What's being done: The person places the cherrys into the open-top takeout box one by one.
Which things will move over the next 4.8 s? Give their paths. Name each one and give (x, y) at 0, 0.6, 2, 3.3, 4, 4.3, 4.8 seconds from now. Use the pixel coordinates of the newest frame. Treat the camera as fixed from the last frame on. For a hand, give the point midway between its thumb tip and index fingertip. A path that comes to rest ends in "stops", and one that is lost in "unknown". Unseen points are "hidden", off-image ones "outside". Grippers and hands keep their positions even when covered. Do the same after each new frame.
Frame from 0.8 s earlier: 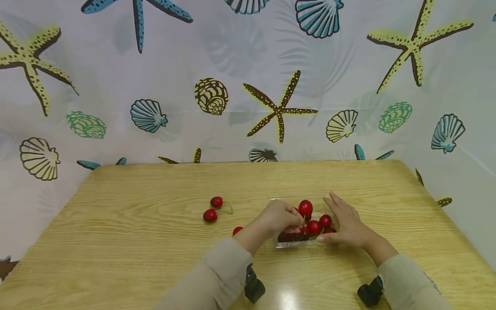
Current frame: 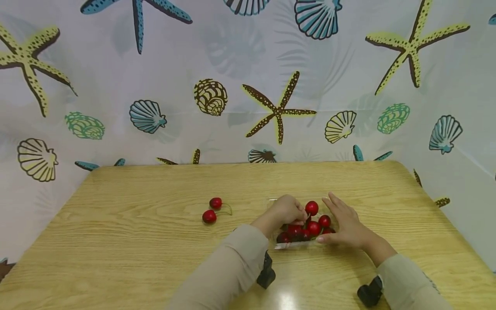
left hand: (287, 212) (291, 207) (260, 200) (233, 232) (238, 239) (242, 236) (242, 239)

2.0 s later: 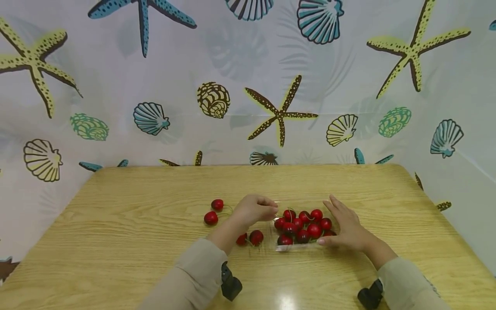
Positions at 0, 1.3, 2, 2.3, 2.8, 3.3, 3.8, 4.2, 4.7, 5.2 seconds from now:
pair of red cherries: (249, 239) (249, 239) (249, 239) (249, 238) (249, 237) (244, 237) (240, 227) (242, 214) (260, 209) (279, 211)
left hand: (261, 202) (234, 234) (239, 241) (243, 238) (243, 241) (236, 243) (231, 232) (234, 221) (248, 219) (261, 220)

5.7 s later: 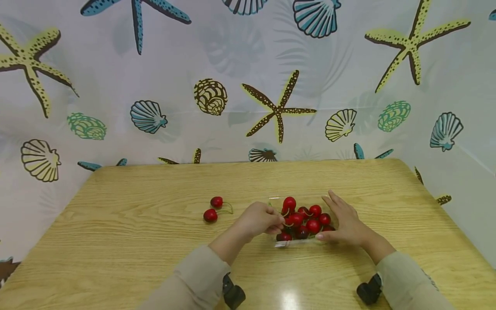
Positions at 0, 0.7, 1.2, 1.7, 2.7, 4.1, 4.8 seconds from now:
pair of red cherries: (292, 213) (308, 219) (313, 219) stops
left hand: (267, 215) (280, 214) (285, 214) (281, 211) (251, 205) (220, 214) (211, 209)

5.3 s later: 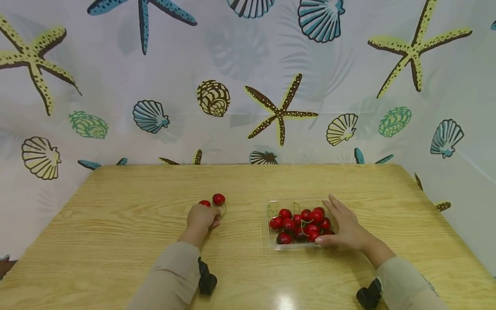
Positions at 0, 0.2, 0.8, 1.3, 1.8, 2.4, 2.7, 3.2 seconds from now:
pair of red cherries: (212, 203) (212, 203) (217, 203) (229, 201) (249, 199) (274, 202) (283, 208) (297, 213)
left hand: (211, 207) (208, 208) (210, 207) (218, 206) (235, 206) (256, 211) (264, 214) (275, 218)

